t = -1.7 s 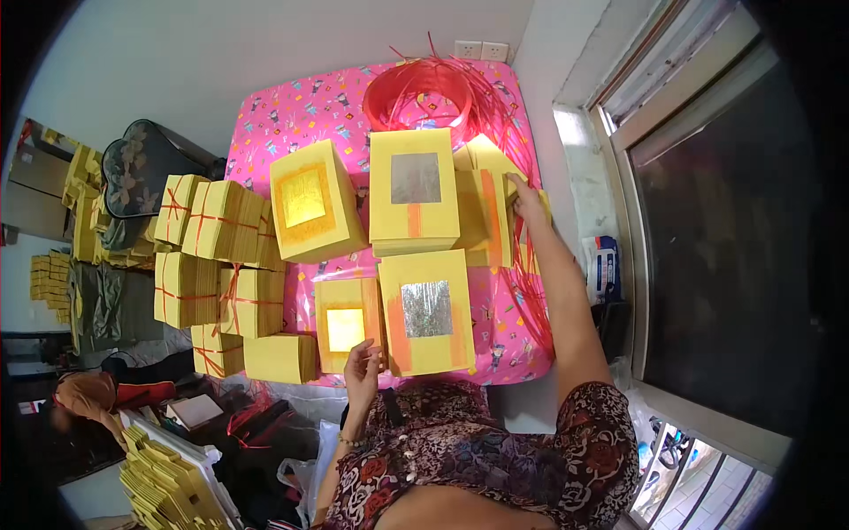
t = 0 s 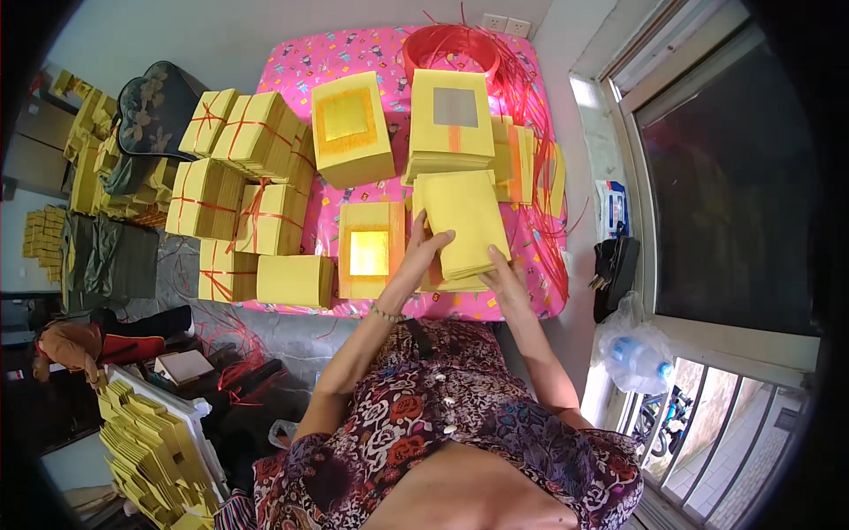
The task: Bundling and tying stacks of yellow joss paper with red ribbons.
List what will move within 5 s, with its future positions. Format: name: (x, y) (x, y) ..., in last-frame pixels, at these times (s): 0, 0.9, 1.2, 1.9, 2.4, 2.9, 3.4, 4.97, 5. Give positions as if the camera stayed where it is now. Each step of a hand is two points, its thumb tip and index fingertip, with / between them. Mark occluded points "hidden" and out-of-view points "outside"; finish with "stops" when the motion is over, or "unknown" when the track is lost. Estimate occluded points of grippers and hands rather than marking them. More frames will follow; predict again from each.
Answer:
thick stack of folded yellow joss paper: (293, 281) (293, 281) (293, 281) (304, 295) (301, 305) (350, 254) (389, 241) (464, 211) (464, 211)
left hand: (453, 230)/(430, 208) (397, 255)/(369, 236) (306, 303)/(289, 310) (305, 298)/(305, 299) (309, 314)/(297, 304) (364, 292)/(306, 248) (402, 284)/(330, 225) (430, 251)/(402, 208) (430, 252)/(402, 209)
right hand: (495, 248)/(490, 247) (455, 240)/(461, 221) (325, 257)/(330, 236) (316, 289)/(322, 271) (320, 300)/(318, 268) (368, 281)/(374, 223) (403, 281)/(426, 222) (456, 254)/(503, 210) (457, 254)/(503, 210)

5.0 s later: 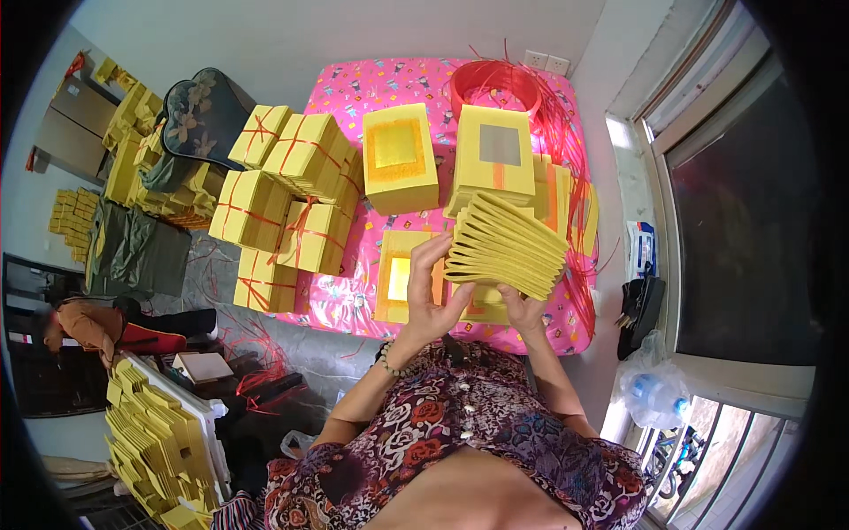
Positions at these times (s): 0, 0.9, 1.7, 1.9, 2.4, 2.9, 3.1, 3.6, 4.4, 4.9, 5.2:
thick stack of folded yellow joss paper: (505, 246) (522, 255) (512, 253) stops
left hand: (472, 283)/(449, 240) (449, 238)/(452, 224) (469, 240)/(469, 236) (488, 250)/(466, 234) (488, 249)/(469, 223) (496, 246)/(470, 224) (475, 241)/(458, 224) (408, 316)/(401, 300) (409, 323)/(408, 314) stops
right hand: (494, 287)/(539, 247) (553, 229)/(540, 225) (527, 227)/(522, 228) (528, 227)/(522, 227) (521, 244)/(550, 209) (527, 247)/(548, 213) (550, 237)/(568, 209) (420, 324)/(421, 315) (435, 319)/(440, 312) stops

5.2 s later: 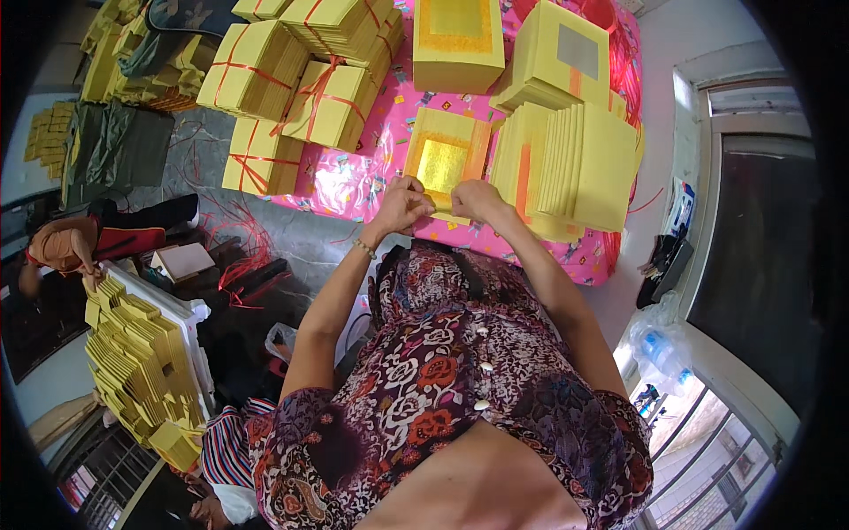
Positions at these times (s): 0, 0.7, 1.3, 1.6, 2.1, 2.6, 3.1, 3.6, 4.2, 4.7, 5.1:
yellow joss paper sheets with gold foil: (444, 163) (442, 161) (441, 156) (436, 162) (450, 168) (453, 172) (455, 157) (463, 165) (488, 174) (521, 113) (545, 95)
left hand: (430, 214)/(429, 206) (429, 211)/(426, 205) (420, 199)/(429, 184) (420, 174)/(423, 168) (434, 178)/(398, 130) (446, 176)/(429, 136) (445, 149)/(437, 121) (453, 166)/(440, 126) (468, 180)/(445, 130) (511, 92)/(506, 64) (543, 76)/(536, 51)
right hand: (458, 217)/(461, 210) (451, 218)/(453, 202) (452, 201)/(448, 184) (451, 159)/(478, 146) (456, 175)/(453, 151) (463, 175)/(469, 146) (466, 158)/(467, 139) (467, 176)/(485, 141) (503, 181)/(505, 149) (561, 92)/(537, 89) (588, 73)/(565, 71)

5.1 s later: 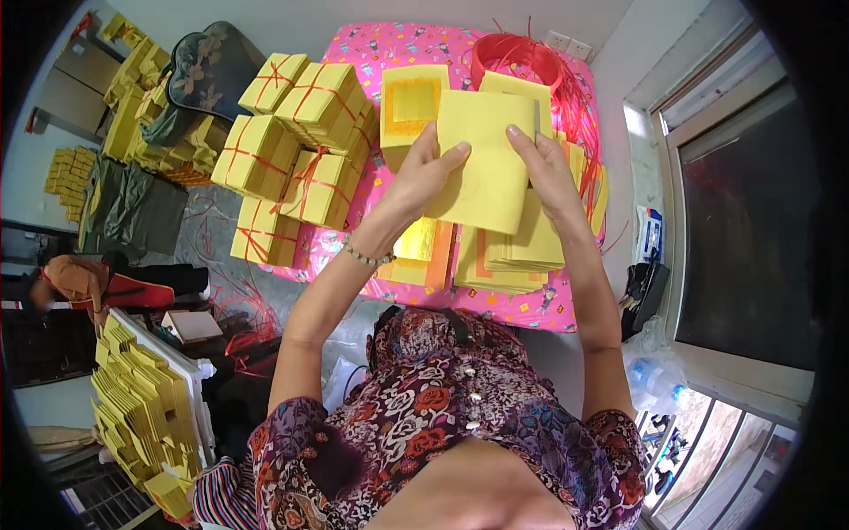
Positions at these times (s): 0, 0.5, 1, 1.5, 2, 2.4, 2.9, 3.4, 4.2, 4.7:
yellow joss paper sheets with gold foil: (483, 160) (504, 182) (521, 157) (531, 164) (523, 146) (550, 198) (558, 177) (545, 214) (533, 213) (528, 215)
left hand: (469, 145)/(467, 124) (490, 168)/(485, 130) unknown
right hand: (507, 132)/(493, 136) (553, 132)/(538, 130) (559, 140)/(544, 160) (553, 187)/(540, 200) (570, 178)/(555, 179) (589, 140)/(578, 134) (581, 135)/(572, 132) (548, 170)/(541, 172) (532, 174)/(528, 177) (544, 198)/(559, 171)

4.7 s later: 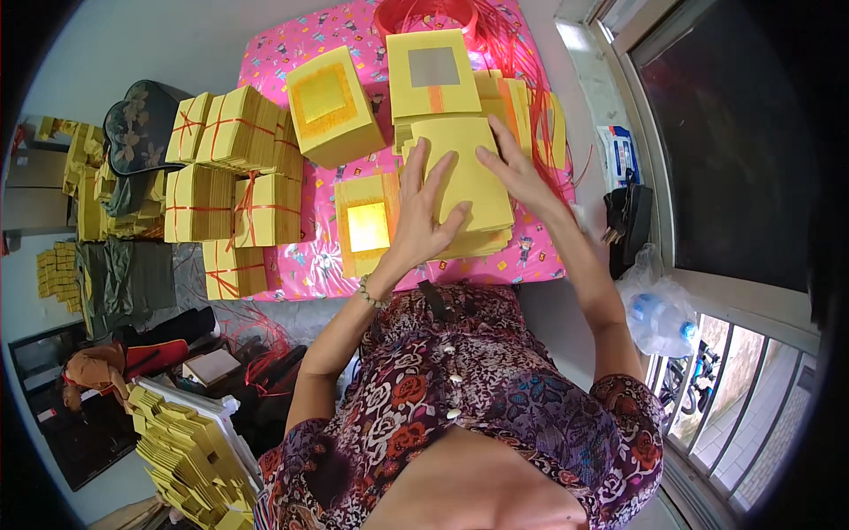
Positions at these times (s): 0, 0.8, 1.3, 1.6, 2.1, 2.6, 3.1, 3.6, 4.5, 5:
red ribbon strand: hidden hidden hidden (549, 141) (551, 141) (548, 140) (554, 130) (529, 116) (461, 89) (466, 173)
left hand: (464, 207)/(451, 155) (449, 194)/(450, 154) (444, 197)/(446, 157) (458, 197)/(460, 158) (415, 187)/(421, 163) (385, 190)/(396, 174) (370, 176)/(381, 159) (464, 143)/(493, 139) (389, 70)/(430, 56) (379, 169)/(397, 159)
right hand: (478, 150)/(491, 113) (474, 170)/(496, 127) (502, 151)/(501, 130) (542, 138)/(544, 140) (552, 138)/(554, 142) (539, 141)/(548, 145) (554, 126)/(558, 132) (551, 109)/(549, 107) (523, 71)/(488, 72) (534, 160)/(522, 165)

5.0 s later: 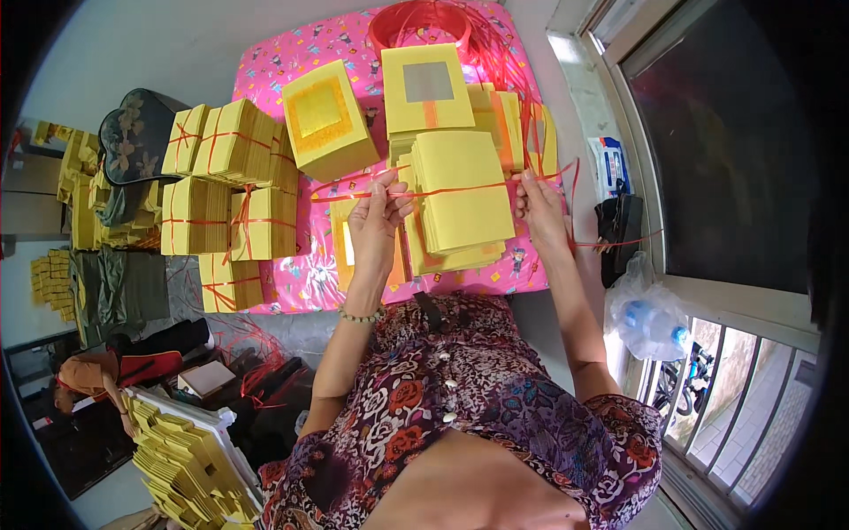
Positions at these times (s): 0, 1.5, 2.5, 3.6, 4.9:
yellow joss paper sheets with gold foil: (464, 189) (450, 205) hidden hidden hidden
red ribbon strand: (460, 188) (452, 212) (475, 127) (465, 150) (465, 181)
left hand: (376, 185)/(392, 175) (412, 209)/(423, 218) (389, 158)/(398, 142) (446, 222)/(460, 203) (461, 202)/(463, 187)
right hand: (526, 174)/(514, 179) (491, 191)/(486, 199) (499, 123)/(488, 128) (455, 150)/(450, 151) (472, 132)/(465, 133)

